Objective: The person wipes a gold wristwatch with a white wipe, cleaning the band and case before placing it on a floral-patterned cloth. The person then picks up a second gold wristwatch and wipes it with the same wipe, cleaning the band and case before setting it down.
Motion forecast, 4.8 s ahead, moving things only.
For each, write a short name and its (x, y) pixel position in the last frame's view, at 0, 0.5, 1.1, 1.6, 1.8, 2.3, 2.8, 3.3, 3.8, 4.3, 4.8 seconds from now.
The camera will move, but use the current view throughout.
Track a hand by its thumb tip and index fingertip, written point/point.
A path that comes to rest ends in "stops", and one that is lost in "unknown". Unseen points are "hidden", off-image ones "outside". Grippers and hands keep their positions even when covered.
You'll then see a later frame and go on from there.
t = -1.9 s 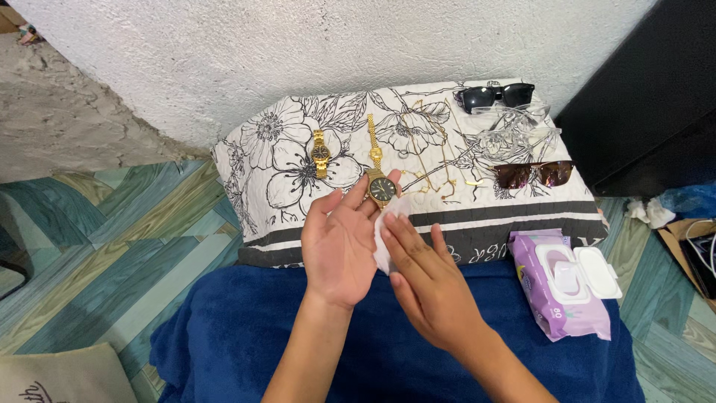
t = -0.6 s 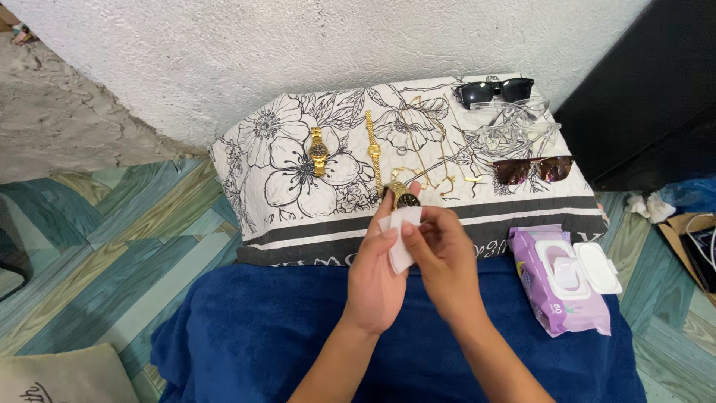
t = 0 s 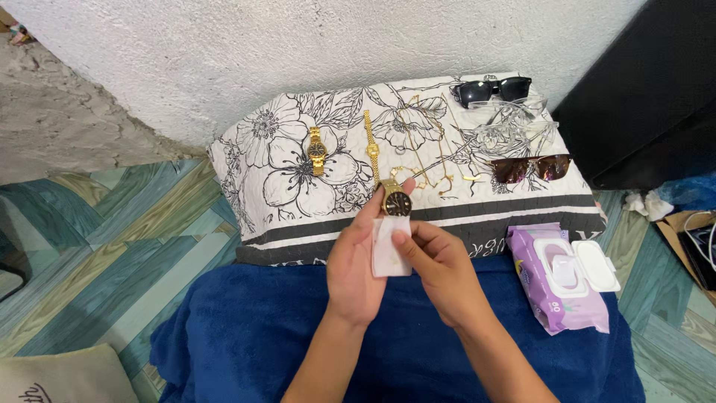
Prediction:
gold wristwatch with large black dial: (397, 205) (386, 192) (386, 193) (395, 209) (397, 213) (401, 217) (403, 216) (388, 209) (385, 203) (398, 210) (401, 211)
white wipe: (390, 247) (388, 268) (393, 274) (401, 260) (398, 258) (402, 251) (398, 252) (393, 281) (397, 275) (402, 262) (401, 258)
left hand: (362, 216)/(390, 179) (342, 206)/(382, 168) (348, 208)/(385, 166) (367, 230)/(394, 179) (369, 229)/(395, 183) (371, 212)/(402, 191) (380, 221)/(397, 191) (357, 210)/(380, 181) (360, 212)/(380, 176) (386, 229)/(390, 185) (384, 223)/(398, 183)
right hand: (399, 234)/(384, 235) (398, 255)/(384, 252) (405, 255)/(392, 248) (411, 239)/(399, 232) (415, 235)/(402, 227) (428, 224)/(406, 217) (401, 238)/(393, 232) (398, 265)/(387, 257) (408, 263)/(395, 254) (415, 244)/(403, 237) (412, 238)/(401, 231)

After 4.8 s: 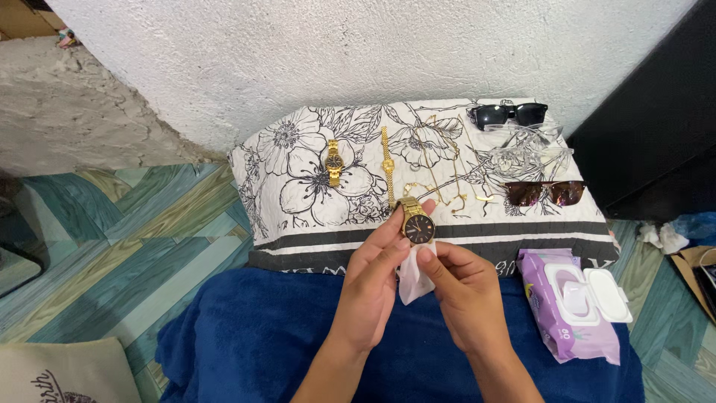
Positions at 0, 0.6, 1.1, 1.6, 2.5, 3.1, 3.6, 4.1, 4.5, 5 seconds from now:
gold wristwatch with large black dial: (418, 228) (417, 224) (418, 226) (407, 218) (408, 218) (421, 227) (418, 229) (401, 217) (392, 211) (411, 222)
white wipe: (414, 275) (414, 256) (411, 271) (408, 290) (413, 282) (424, 258) (415, 273) (410, 290) (414, 306) (414, 283)
left hand: (402, 239)/(417, 202) (400, 228)/(417, 207) (400, 221)/(417, 204) (385, 211)/(401, 191) (392, 213)/(408, 195) (406, 225)/(423, 205) (402, 222)/(417, 204) (381, 210)/(396, 192) (373, 204)/(389, 187) (393, 217)/(404, 196)
right hand: (426, 256)/(416, 248) (440, 239)/(420, 239) (419, 253)/(408, 252) (413, 269)/(402, 268) (423, 265)/(412, 258) (443, 239)/(429, 237) (420, 252)/(407, 249) (414, 271)/(400, 272) (416, 289)/(405, 280) (425, 265)/(412, 256)

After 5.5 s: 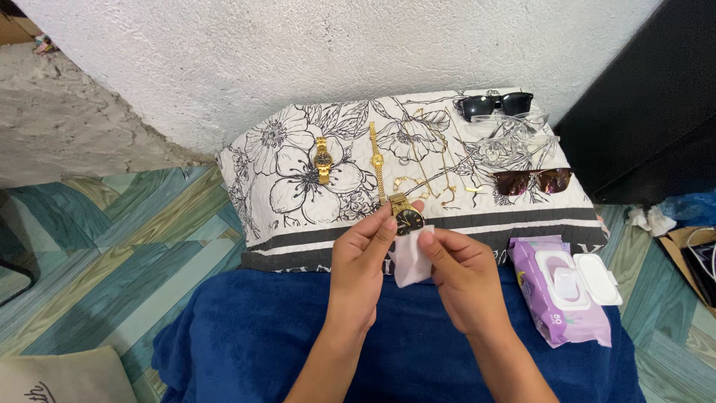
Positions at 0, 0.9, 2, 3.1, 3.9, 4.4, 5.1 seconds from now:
gold wristwatch with large black dial: (408, 221) (405, 224) (393, 216) (406, 221) (391, 224) (385, 215) (406, 229)
white wipe: (412, 257) (405, 275) (404, 277) (403, 260) (398, 286) (402, 297) (401, 279)
left hand: (392, 219)/(406, 200) (386, 217)/(396, 195) (374, 212)/(387, 191) (389, 221)/(403, 202) (372, 216)/(383, 197) (365, 206)/(377, 189) (388, 221)/(397, 200)
right hand: (429, 237)/(415, 233) (406, 255)/(397, 252) (412, 258)/(401, 253) (415, 238)/(400, 242) (399, 263)/(388, 267) (403, 276)/(392, 278) (407, 255)/(397, 254)

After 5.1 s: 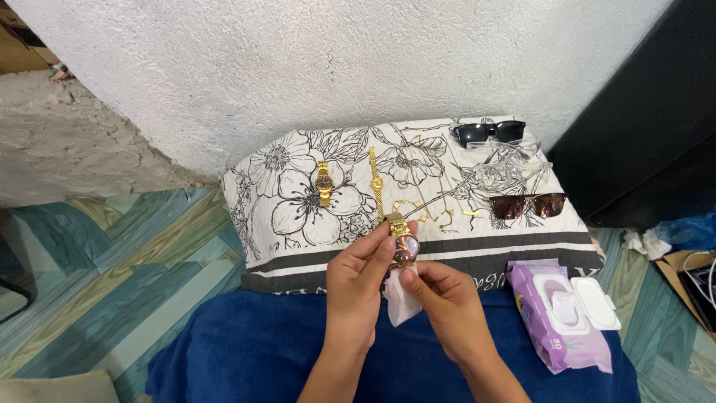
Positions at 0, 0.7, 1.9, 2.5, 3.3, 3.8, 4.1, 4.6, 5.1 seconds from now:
gold wristwatch with large black dial: (405, 249) (408, 243) (373, 229) (401, 244) (409, 242) (406, 248) (396, 244) (381, 230) (398, 246)
white wipe: (401, 298) (409, 277) (400, 319) (400, 295) (406, 279) (396, 293) (398, 310) (407, 329) (404, 307)
left hand: (388, 241)/(397, 220) (393, 242)/(405, 226) (353, 221)/(361, 205) (384, 235)/(392, 214) (392, 241)/(399, 225) (393, 240)/(403, 224) (381, 234)/(390, 217) (362, 221)/(370, 205) (380, 233)/(393, 216)
right hand: (406, 273)/(396, 272) (429, 254)/(414, 263) (399, 297)/(390, 305) (406, 272)/(396, 270) (429, 252)/(414, 272) (399, 270)/(396, 273) (399, 285)/(392, 287) (402, 303)/(392, 298) (408, 285)/(394, 275)

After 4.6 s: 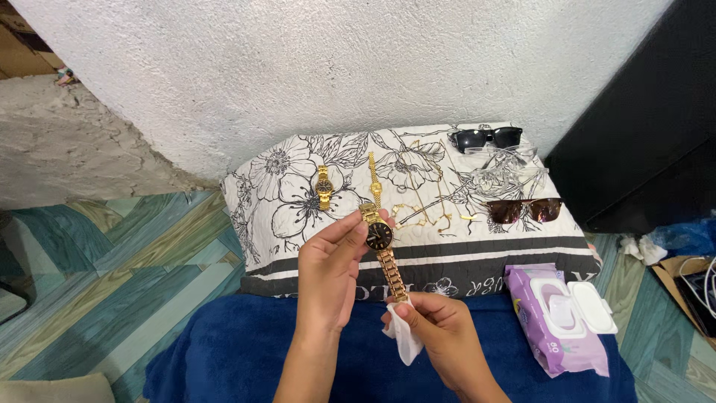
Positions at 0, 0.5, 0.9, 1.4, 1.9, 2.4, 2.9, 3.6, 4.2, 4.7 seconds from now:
gold wristwatch with large black dial: (379, 236) (396, 251) (394, 252) (412, 261) (411, 259) (416, 250) (412, 251) (418, 256) (412, 249) (410, 253)
white wipe: (405, 335) (403, 313) (429, 285) (447, 260) (434, 263) (422, 273) (427, 270) (416, 288) (425, 274) (415, 284)
left hand: (361, 227)/(369, 212) (379, 239)/(391, 222) (379, 241)/(388, 224) (400, 252)/(406, 234) (395, 251)/(398, 232) (404, 257)/(412, 235) (403, 261)/(410, 240) (398, 259)/(410, 238) (408, 264)/(412, 240) (394, 259)/(404, 237)
right hand: (400, 308)/(390, 304) (406, 290)/(392, 281) (443, 260)/(420, 249) (468, 245)/(450, 222) (454, 251)/(444, 235) (417, 271)/(417, 252) (436, 256)/(421, 248) (410, 275)/(415, 257) (432, 261)/(419, 252) (419, 274)/(414, 252)

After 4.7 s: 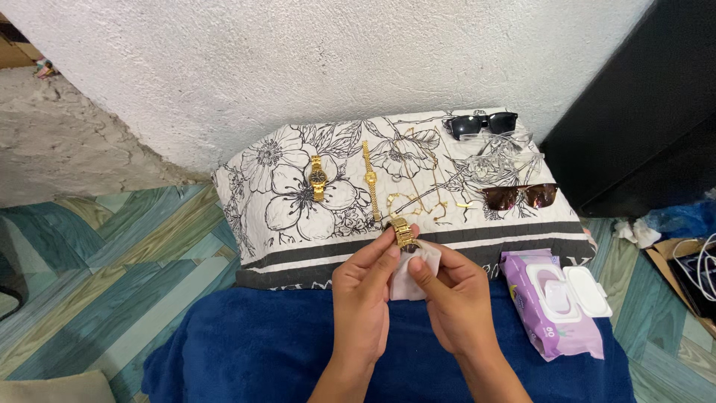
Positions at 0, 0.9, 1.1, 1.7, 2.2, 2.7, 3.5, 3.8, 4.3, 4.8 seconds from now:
left hand: (391, 248)/(401, 225) (404, 256)/(410, 234) (399, 253)/(405, 233) (388, 247)/(398, 225) (397, 259)/(406, 237) (384, 250)/(401, 230) (383, 259)/(405, 237) (392, 262)/(404, 241) (395, 250)/(401, 228) (392, 247)/(399, 225)
right hand: (416, 263)/(412, 241) (425, 251)/(419, 250) (431, 250)/(417, 244) (411, 268)/(410, 244) (413, 258)/(414, 246) (429, 249)/(413, 246) (407, 263)/(415, 256) (426, 252)/(418, 252) (425, 258)/(413, 246) (412, 268)/(401, 260)

